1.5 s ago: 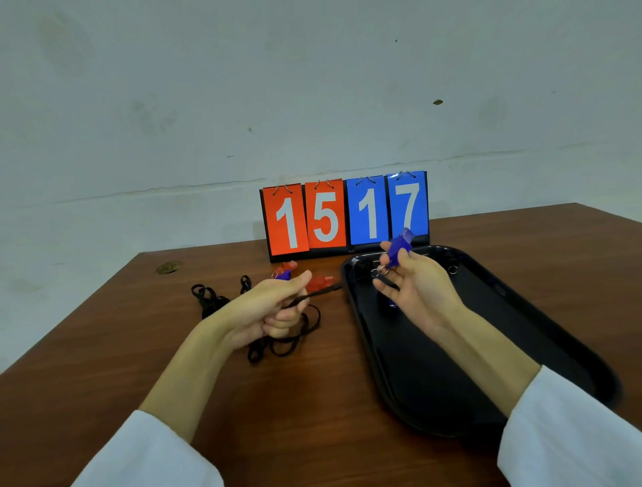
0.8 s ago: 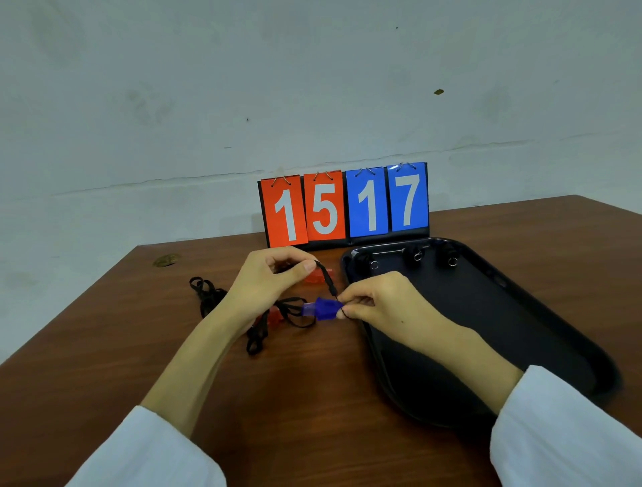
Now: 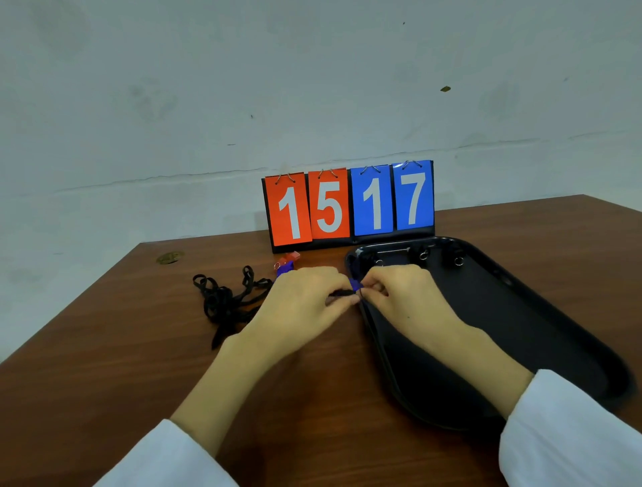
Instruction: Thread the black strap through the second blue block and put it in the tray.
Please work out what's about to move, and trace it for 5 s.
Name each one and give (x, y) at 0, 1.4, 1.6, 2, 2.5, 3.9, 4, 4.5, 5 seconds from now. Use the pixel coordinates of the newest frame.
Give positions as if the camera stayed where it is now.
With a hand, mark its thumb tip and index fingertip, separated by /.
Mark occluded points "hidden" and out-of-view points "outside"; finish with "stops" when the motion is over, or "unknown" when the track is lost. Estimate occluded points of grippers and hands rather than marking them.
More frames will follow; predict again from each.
blue whistle with black strap: (354, 287) (336, 313) (326, 312) (342, 271) (366, 237) (360, 268) (356, 288) (332, 296) (360, 270)
left hand: (359, 289)/(357, 284) (325, 283)/(336, 280) (320, 288)/(336, 272) (326, 275)/(332, 264) (330, 267)/(329, 264) (352, 277)/(355, 282) (350, 278)/(353, 283) (339, 274)/(341, 292) (350, 283)/(353, 294)
right hand: (357, 289)/(359, 285) (350, 308)/(344, 300) (345, 310)/(333, 301) (356, 283)/(348, 282) (376, 255)/(370, 252) (375, 275)/(374, 276) (366, 287)/(364, 285) (349, 301)/(341, 303) (373, 276)/(373, 273)

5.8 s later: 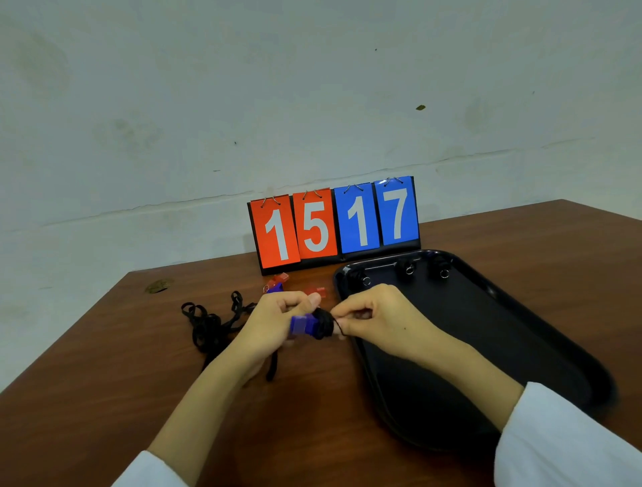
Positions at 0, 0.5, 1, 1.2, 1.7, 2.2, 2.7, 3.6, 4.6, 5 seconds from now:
blue whistle with black strap: (315, 324) (344, 281) (317, 348) (307, 337) (337, 269) (332, 277) (335, 288) (333, 286) (332, 290) (335, 284)
left hand: (317, 294)/(316, 320) (326, 292)/(331, 313) (333, 301)/(323, 315) (321, 296)/(318, 311) (326, 291)/(326, 274) (316, 285)/(319, 268) (318, 297)/(323, 283) (322, 301)/(320, 288) (320, 288)/(327, 289) (324, 298)/(329, 289)
right hand: (333, 323)/(324, 321) (360, 290)/(356, 289) (332, 337)/(324, 331) (325, 335)/(316, 329) (339, 292)/(330, 293) (332, 299)/(323, 300) (333, 309)/(325, 314) (341, 298)/(335, 304) (336, 306)/(326, 313) (338, 302)/(329, 307)

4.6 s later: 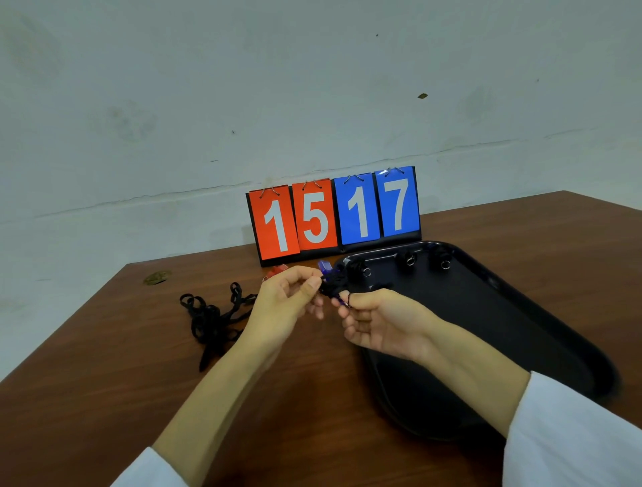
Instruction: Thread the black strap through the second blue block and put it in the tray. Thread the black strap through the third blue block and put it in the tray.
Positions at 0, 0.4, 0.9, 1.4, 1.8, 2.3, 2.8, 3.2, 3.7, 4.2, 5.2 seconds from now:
blue whistle with black strap: (332, 280) (335, 274) (357, 269) (429, 283) (428, 279) (423, 282) (422, 286) stops
blue whistle with black strap: (273, 283) (273, 283) (273, 283) (273, 283) (273, 283) (273, 283) (273, 283) (278, 282) (318, 267) (338, 257) (410, 225)
left hand: (320, 278)/(327, 280) (324, 288)/(329, 279) (352, 285)/(352, 264) (398, 303)/(388, 269) (412, 236)/(410, 224) (413, 262)/(406, 251) (269, 279)/(275, 279) (281, 284)/(266, 286) (315, 277)/(310, 259) (331, 284)/(334, 266) (221, 254)/(231, 234)
right hand: (336, 297)/(326, 303) (338, 292)/(330, 298) (378, 279)/(380, 279) (436, 282)/(448, 295) (435, 265)/(440, 260) (417, 287)/(413, 264) (378, 283)/(372, 270) (302, 310)/(301, 302) (309, 279)/(304, 280) (335, 263)/(335, 263) (415, 227)/(415, 236)

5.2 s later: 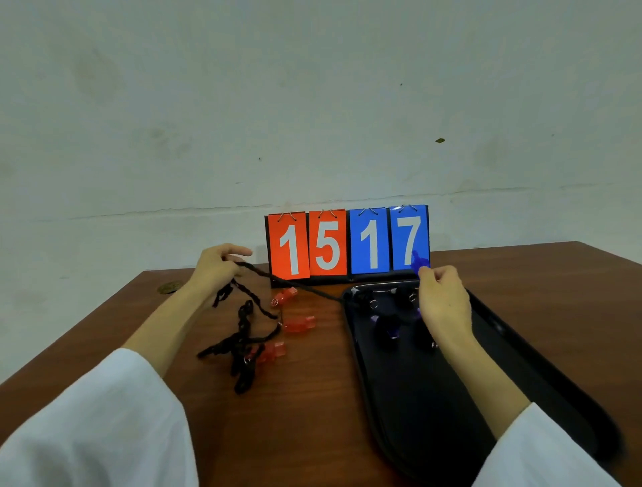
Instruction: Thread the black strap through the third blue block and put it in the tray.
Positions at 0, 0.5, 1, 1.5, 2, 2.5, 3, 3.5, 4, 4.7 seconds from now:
blue whistle with black strap: (419, 263) (389, 246) (415, 256) (340, 275) (381, 263) (326, 336) (332, 293) (342, 322) (311, 341) (339, 316)
left hand: (236, 272)/(248, 253) (376, 339)/(387, 279) (246, 217)/(238, 219) (338, 282)/(352, 282) (343, 313)/(347, 321) (321, 301)/(328, 299) (336, 310)/(344, 325) (340, 320)/(339, 331) (329, 311)/(319, 335) (338, 324)/(339, 336)
right hand: (424, 265)/(424, 274) (388, 252)/(381, 255) (421, 259)/(419, 267) (345, 284)/(338, 278) (382, 272)/(381, 269) (343, 330)/(332, 319) (349, 305)/(351, 295) (351, 320)/(346, 313) (334, 340)/(330, 329) (356, 318)/(352, 307)

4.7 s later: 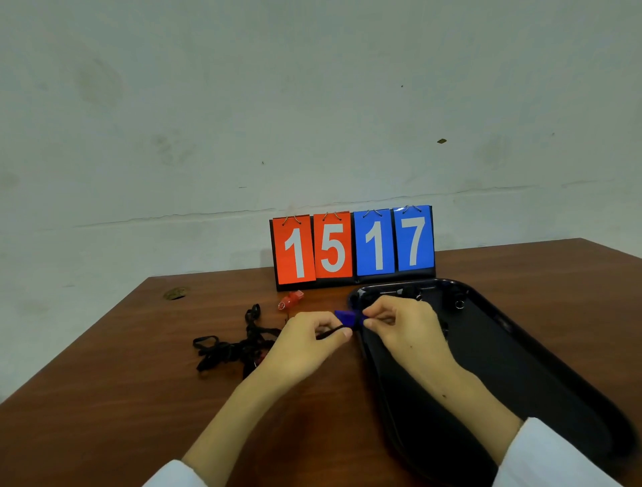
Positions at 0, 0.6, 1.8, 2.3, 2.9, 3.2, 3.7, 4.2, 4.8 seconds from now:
blue whistle with black strap: (349, 319) (328, 345) (334, 354) (344, 302) (355, 332) (328, 361) (347, 302) (351, 300) (343, 307)
left hand: (349, 327)/(349, 339) (341, 317)/(336, 334) (349, 325)/(339, 339) (337, 309)/(346, 337) (359, 328)/(348, 356) (345, 320)/(330, 346) (331, 306)/(333, 305) (339, 309)/(343, 296) (333, 307)/(339, 292)
right hand: (366, 320)/(361, 310) (348, 344)/(344, 337) (355, 349)/(350, 342) (363, 315)/(359, 302) (359, 332)/(353, 326) (347, 354)/(343, 348) (356, 322)/(352, 310) (356, 320)/(350, 313) (349, 326)/(346, 319)

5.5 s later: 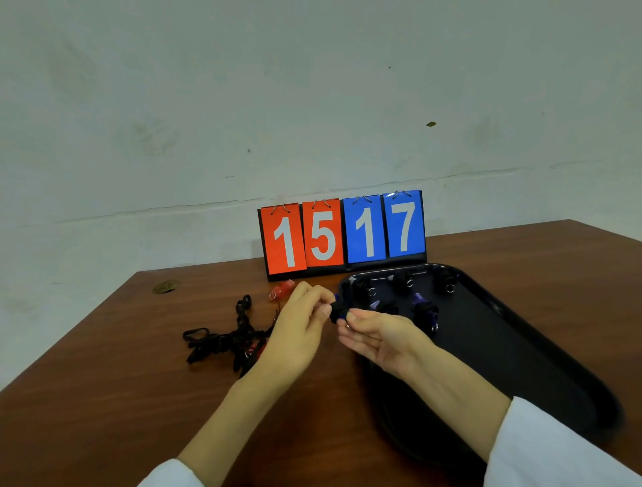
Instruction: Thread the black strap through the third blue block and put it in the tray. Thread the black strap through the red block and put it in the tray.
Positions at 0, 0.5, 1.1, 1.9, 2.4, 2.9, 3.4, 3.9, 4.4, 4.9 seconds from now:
blue whistle with black strap: (338, 308) (336, 299) (336, 306) (336, 314) (347, 313) (475, 300) (482, 305) (468, 309) stops
red whistle with black strap: (256, 350) (256, 350) (256, 350) (256, 350) (256, 350) (256, 350) (256, 350) (271, 343) (287, 317) (331, 275)
left hand: (329, 304)/(338, 306) (334, 317)/(336, 305) (321, 309)/(330, 297) (326, 310)/(330, 305) (340, 304)/(345, 295) (410, 315)/(399, 287) (402, 303)/(390, 271) (289, 336)/(292, 321) (287, 317)/(281, 277) (282, 313)/(289, 282)
right hand: (343, 323)/(342, 317) (345, 316)/(342, 310) (338, 316)/(334, 310) (342, 321)/(338, 322) (352, 322)/(349, 306) (477, 305)/(475, 299) (479, 302)/(495, 294) (310, 315)/(308, 317) (279, 321)/(282, 320) (330, 265)/(310, 270)

